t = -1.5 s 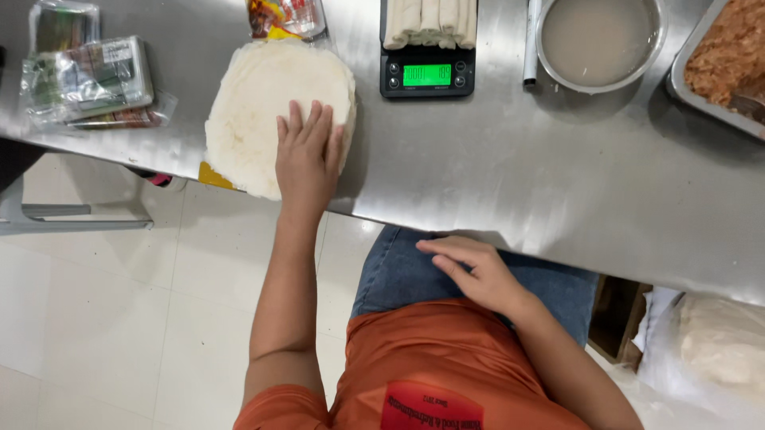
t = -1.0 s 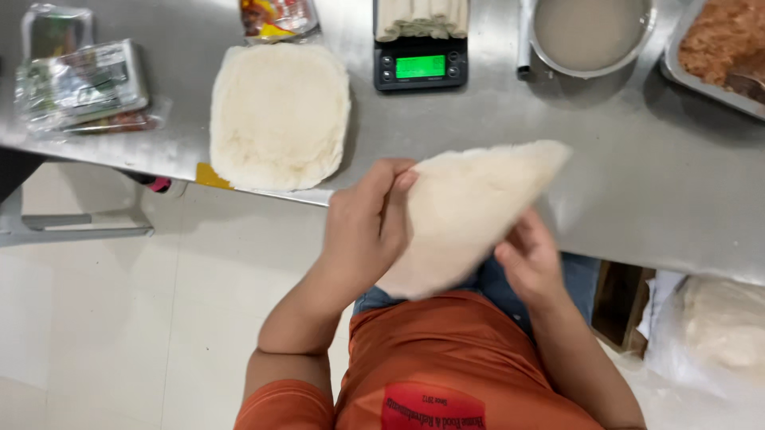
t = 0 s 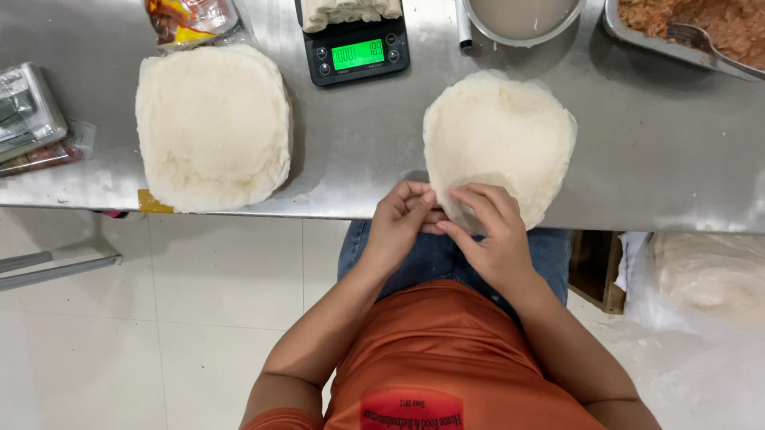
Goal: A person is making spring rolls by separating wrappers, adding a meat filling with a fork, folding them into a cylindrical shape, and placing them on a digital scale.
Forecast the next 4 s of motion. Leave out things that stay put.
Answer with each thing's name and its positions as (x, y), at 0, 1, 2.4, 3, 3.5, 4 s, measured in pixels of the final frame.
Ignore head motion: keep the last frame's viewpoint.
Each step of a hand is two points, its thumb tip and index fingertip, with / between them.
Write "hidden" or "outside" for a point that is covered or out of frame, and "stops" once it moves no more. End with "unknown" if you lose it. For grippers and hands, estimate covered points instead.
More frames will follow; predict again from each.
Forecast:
bunch of round white wrappers: (498, 147) (502, 179) (503, 164) (507, 163) (502, 172) (503, 185)
left hand: (430, 195)/(437, 190) (441, 208)/(441, 208) (457, 189)/(446, 157) (460, 179)/(449, 148) (463, 175)/(457, 161) (453, 187)/(473, 163)
right hand: (440, 220)/(451, 191) (470, 201)/(473, 187) (472, 202)/(476, 172) (472, 186)/(468, 169) (481, 174)/(469, 160) (464, 192)/(485, 170)

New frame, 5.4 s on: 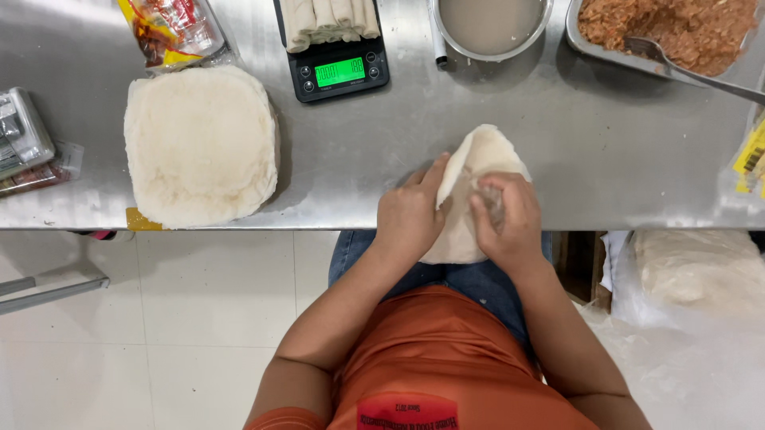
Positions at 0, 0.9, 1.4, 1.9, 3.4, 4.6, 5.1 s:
bunch of round white wrappers: (472, 193) (458, 216) (236, 138) (240, 147) stops
single white spring roll wrapper: hidden (514, 173) (560, 202) (483, 182) (477, 157) (475, 150) (481, 139)
metal fork: (688, 72) (688, 72) (688, 72) (688, 72) (701, 30) (533, 176) (682, 70)
left hand: (443, 198)/(445, 155) (428, 184)/(430, 169) (228, 148)/(187, 132) (428, 184)/(435, 175) (466, 229)/(480, 214) (454, 213)/(463, 203) (462, 151)/(460, 150)
right hand: (473, 194)/(483, 176) (514, 166)/(522, 167) (573, 188)/(557, 184) (539, 208)/(534, 193) (744, 45)/(711, 42) (548, 181)/(545, 171) (525, 155)/(512, 143)

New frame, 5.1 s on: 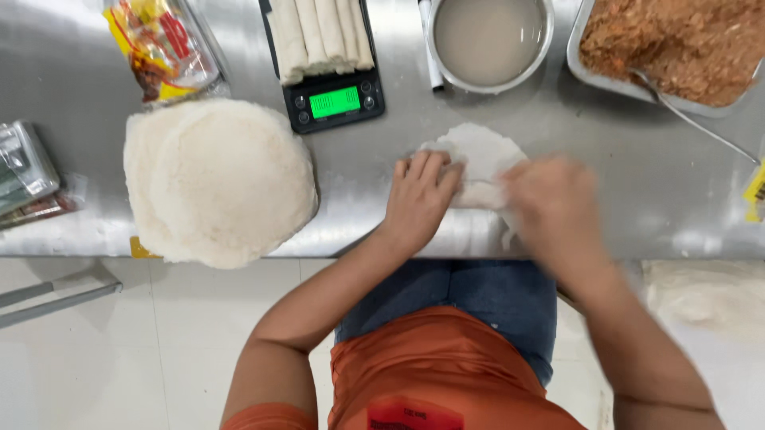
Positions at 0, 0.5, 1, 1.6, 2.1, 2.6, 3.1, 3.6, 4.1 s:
single white spring roll wrapper: (476, 173) (469, 175) (486, 174) (477, 175) (476, 174) (479, 159) (467, 182) (469, 185) (470, 188)
left hand: (456, 186)/(455, 184) (440, 196)/(442, 185) (440, 209)/(450, 198) (446, 210)/(453, 222) (451, 199)/(460, 169) (455, 178)/(467, 171) (468, 201)/(473, 196) (454, 224)/(474, 198) (458, 221)/(473, 199)
right hand: (522, 189)/(508, 176) (495, 201)/(493, 191) (468, 204)/(449, 199) (475, 212)/(478, 189) (483, 201)/(482, 192) (485, 184)/(482, 173) (490, 182)/(493, 182) (564, 118)/(522, 81) (496, 166)/(450, 162)

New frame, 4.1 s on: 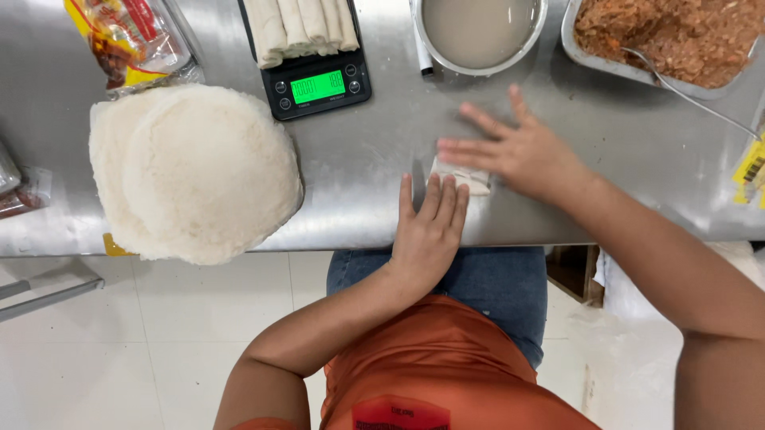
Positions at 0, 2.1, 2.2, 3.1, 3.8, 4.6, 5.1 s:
bunch of round white wrappers: (212, 173) (212, 173) (212, 173) (503, 198) (503, 180) (495, 184) (479, 198)
single white spring roll wrapper: (461, 176) hidden (254, 25) hidden hidden hidden hidden
right hand: (487, 152)/(440, 149) (486, 183)/(482, 163) (485, 185)/(479, 166) (600, 189)/(552, 148) (475, 228)/(470, 225) (478, 210)/(468, 217) (506, 205)/(492, 196)

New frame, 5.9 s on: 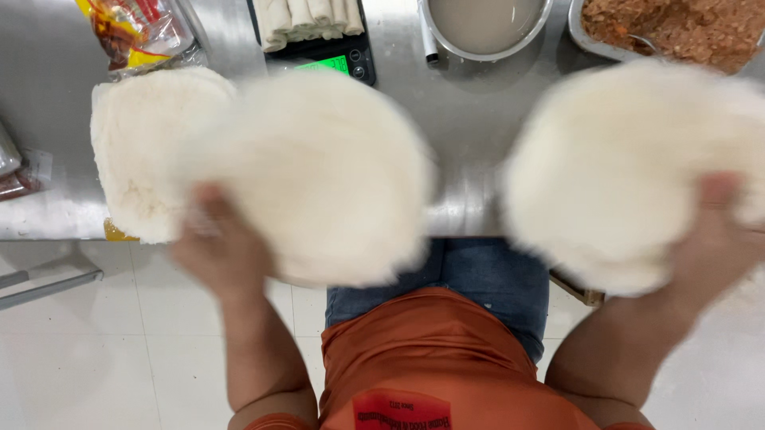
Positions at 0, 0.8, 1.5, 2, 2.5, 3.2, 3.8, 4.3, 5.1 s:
bunch of round white wrappers: (311, 177) (216, 140) stops
thin bunch of round white wrappers: (633, 173) (500, 166) (478, 196) (461, 185) (257, 145) stops
single white spring roll wrapper: hidden hidden (507, 160) (558, 158) (604, 156) (464, 155) (468, 153) (466, 155) (469, 161)
metal fork: (651, 48) (651, 48) (651, 48) (651, 48) (651, 48) (651, 48) (734, 0) (636, 146) (707, 63)
left hand: (216, 188)/(232, 224) (438, 218)/(437, 197) (430, 192)/(439, 173) (386, 164)/(388, 167) (368, 164)/(372, 159) (487, 195)/(485, 162) (461, 224)/(477, 209) (465, 223)/(459, 216) (455, 206)/(466, 179)
right hand: (703, 178)/(746, 161) (511, 208)/(519, 189) (512, 167)/(505, 170) (563, 149)/(567, 148) (599, 150)/(597, 137) (733, 97)/outside (750, 30)/(694, 30) (615, 164)/(618, 151) (743, 71)/(731, 59)

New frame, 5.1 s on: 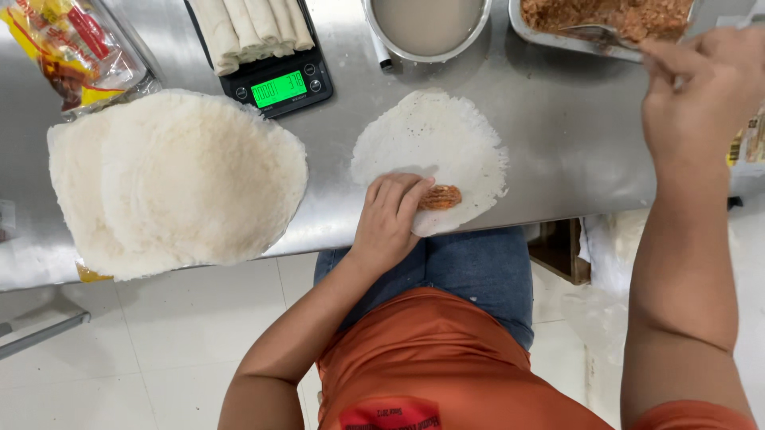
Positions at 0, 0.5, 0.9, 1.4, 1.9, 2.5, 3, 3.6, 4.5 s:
single white spring roll wrapper: (430, 160) (427, 152) (425, 141) (426, 144) (422, 139) (448, 133) (434, 129) (434, 123) (428, 149)
left hand: (423, 206)/(429, 178) (431, 205)/(435, 205) (443, 169)/(435, 155) (429, 194)/(424, 187) (382, 190)/(382, 177) (424, 174)/(451, 172) (413, 177)/(438, 149) (419, 154)/(430, 147) (420, 183)/(433, 158)
right hand: (672, 44)/(660, 34) (592, 137)/(576, 132) (523, 88)/(488, 55) (451, 193)/(447, 180) (436, 177)/(416, 173) (471, 178)/(475, 169) (431, 177)/(427, 174) (444, 157)/(437, 142) (470, 80)/(428, 38)

